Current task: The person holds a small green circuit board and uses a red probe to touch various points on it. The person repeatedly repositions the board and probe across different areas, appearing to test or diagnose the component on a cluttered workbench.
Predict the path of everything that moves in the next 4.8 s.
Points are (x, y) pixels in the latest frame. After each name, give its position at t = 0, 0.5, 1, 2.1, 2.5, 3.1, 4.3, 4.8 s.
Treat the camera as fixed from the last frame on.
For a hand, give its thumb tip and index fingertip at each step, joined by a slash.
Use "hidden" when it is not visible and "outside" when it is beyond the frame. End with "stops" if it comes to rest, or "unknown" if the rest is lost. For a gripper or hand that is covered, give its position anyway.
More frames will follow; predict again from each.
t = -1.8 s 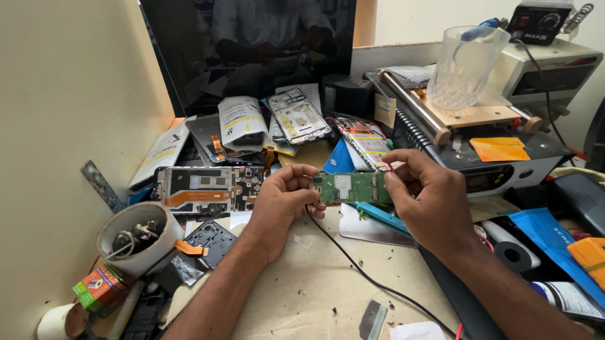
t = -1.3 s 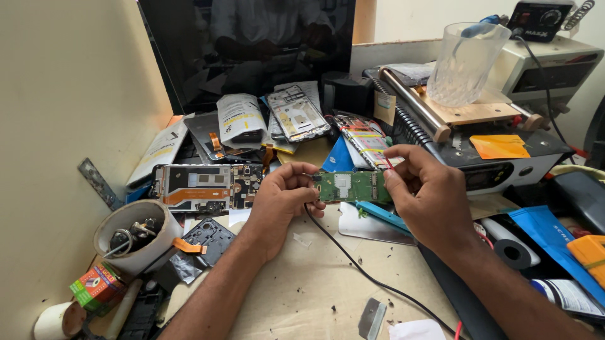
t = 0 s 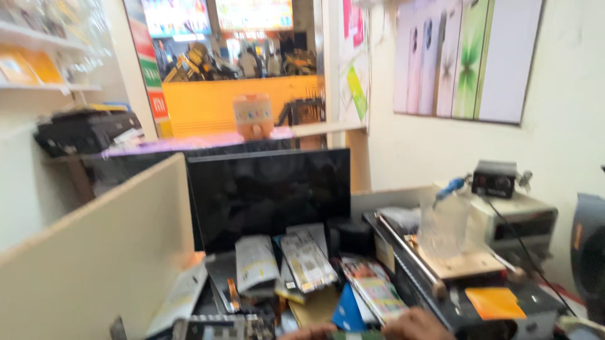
small green circuit board: (356, 335) outside outside outside outside outside outside outside

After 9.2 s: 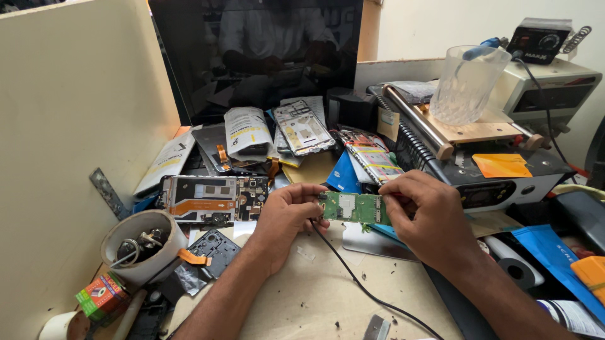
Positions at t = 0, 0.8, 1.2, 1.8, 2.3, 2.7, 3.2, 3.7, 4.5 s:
right hand: (386, 199)/(383, 192) (388, 201)/(384, 194) (390, 194)/(386, 186) (392, 194)/(387, 185) (392, 194)/(391, 185) (394, 196)/(391, 186) (397, 193)/(395, 184) stops

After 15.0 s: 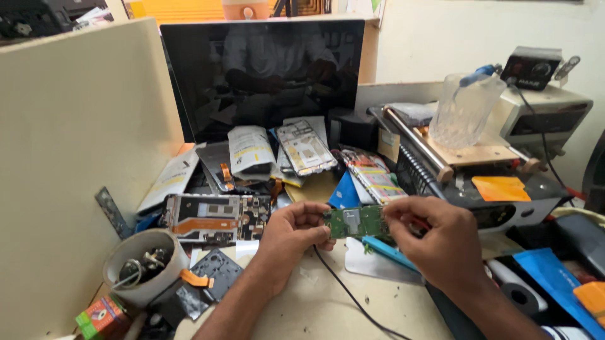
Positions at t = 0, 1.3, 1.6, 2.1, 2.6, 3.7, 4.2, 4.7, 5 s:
small green circuit board: (357, 222) (351, 235) (355, 228) (376, 203) (346, 225) (356, 222) stops
red test probe with lead: (417, 220) (387, 238) (387, 239) (385, 242) (384, 244) hidden hidden hidden hidden
black test probe with lead: (318, 253) (322, 237) (320, 238) (310, 241) (335, 244) (336, 227) stops
left hand: (328, 230)/(331, 213) (320, 213)/(319, 200) (314, 210)/(313, 203) (313, 207)/(316, 203) (334, 216)/(338, 212) (328, 230)/(332, 202) (314, 222)/(325, 205) (328, 222)/(330, 214) (328, 220)/(333, 212)
right hand: (393, 221)/(392, 209) (364, 237)/(368, 226) (368, 230)/(367, 230) (388, 203)/(384, 211) (359, 245)/(363, 230) (369, 230)/(371, 226) stops

